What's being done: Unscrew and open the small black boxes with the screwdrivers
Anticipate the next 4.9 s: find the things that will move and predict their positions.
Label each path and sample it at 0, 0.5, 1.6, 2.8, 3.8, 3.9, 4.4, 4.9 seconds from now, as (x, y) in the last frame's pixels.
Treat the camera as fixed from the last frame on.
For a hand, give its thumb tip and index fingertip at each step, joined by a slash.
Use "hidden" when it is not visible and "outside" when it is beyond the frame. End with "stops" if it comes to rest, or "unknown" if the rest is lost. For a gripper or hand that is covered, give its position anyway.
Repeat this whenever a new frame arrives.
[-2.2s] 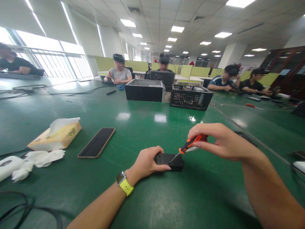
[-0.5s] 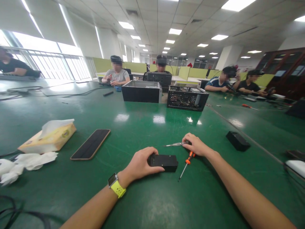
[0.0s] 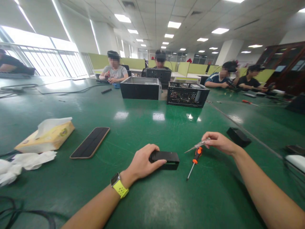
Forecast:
clear-handled tester screwdriver: (198, 146) (196, 152) (187, 150) (182, 154) (179, 157) (179, 157) (189, 140) (186, 144)
right hand: (204, 142)/(203, 142) (203, 148)/(203, 149) (194, 149)/(197, 152) (185, 155)/(185, 158) (181, 160)/(181, 163) (180, 160)/(182, 165) (190, 145)/(196, 151) (186, 143)/(187, 141)

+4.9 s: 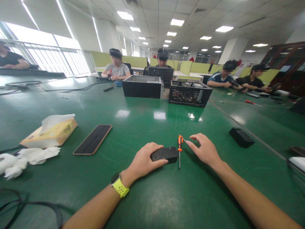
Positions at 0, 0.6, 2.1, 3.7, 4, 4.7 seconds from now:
small black box: (164, 155) (165, 154) (166, 154) (214, 131) (214, 132) (191, 117)
small black box: (241, 137) (241, 137) (241, 137) (241, 137) (241, 137) (232, 133)
left hand: (166, 162)/(165, 149) (166, 161)/(163, 150) (164, 160)/(160, 150) (160, 151)/(159, 144) stops
right hand: (187, 142)/(189, 140) (172, 158)/(170, 147) (170, 161)/(169, 150) (218, 132)/(223, 131) (220, 129)/(221, 132) (226, 131)/(232, 132)

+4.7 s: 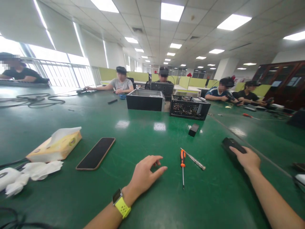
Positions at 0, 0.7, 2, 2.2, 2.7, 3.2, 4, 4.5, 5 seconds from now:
orange and black screwdriver: (183, 164) (183, 164) (183, 164) (183, 164) (191, 159) (193, 153) (195, 153) (194, 154) (193, 155)
small black box: (234, 148) (165, 171) (165, 171) (165, 171) (168, 179) (172, 183) stops
left hand: (165, 168)/(163, 160) (166, 178)/(163, 164) (166, 176)/(163, 164) (166, 175)/(163, 164) (169, 185)/(165, 171) (173, 192)/(168, 176) (174, 190)/(171, 176) (174, 192)/(170, 175) (174, 192)/(170, 175)
right hand: (228, 146)/(234, 146) (185, 156)/(184, 152) (192, 157)/(195, 159) (191, 154)/(194, 157) (187, 151)/(186, 148) (195, 151)/(196, 145) (198, 150)/(199, 145) (198, 151)/(199, 146) (197, 153)/(197, 147)

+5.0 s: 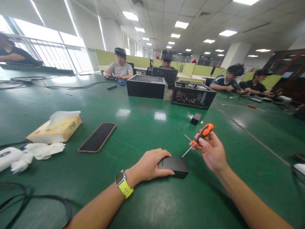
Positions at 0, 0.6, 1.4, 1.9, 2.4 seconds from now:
orange and black screwdriver: (196, 141) (185, 135) (191, 141) stops
left hand: (174, 175)/(171, 160) (173, 170)/(169, 157) stops
right hand: (200, 139)/(201, 133) (188, 122)/(185, 119) (198, 131)/(200, 132) (199, 131)/(200, 133) (199, 131)/(205, 135)

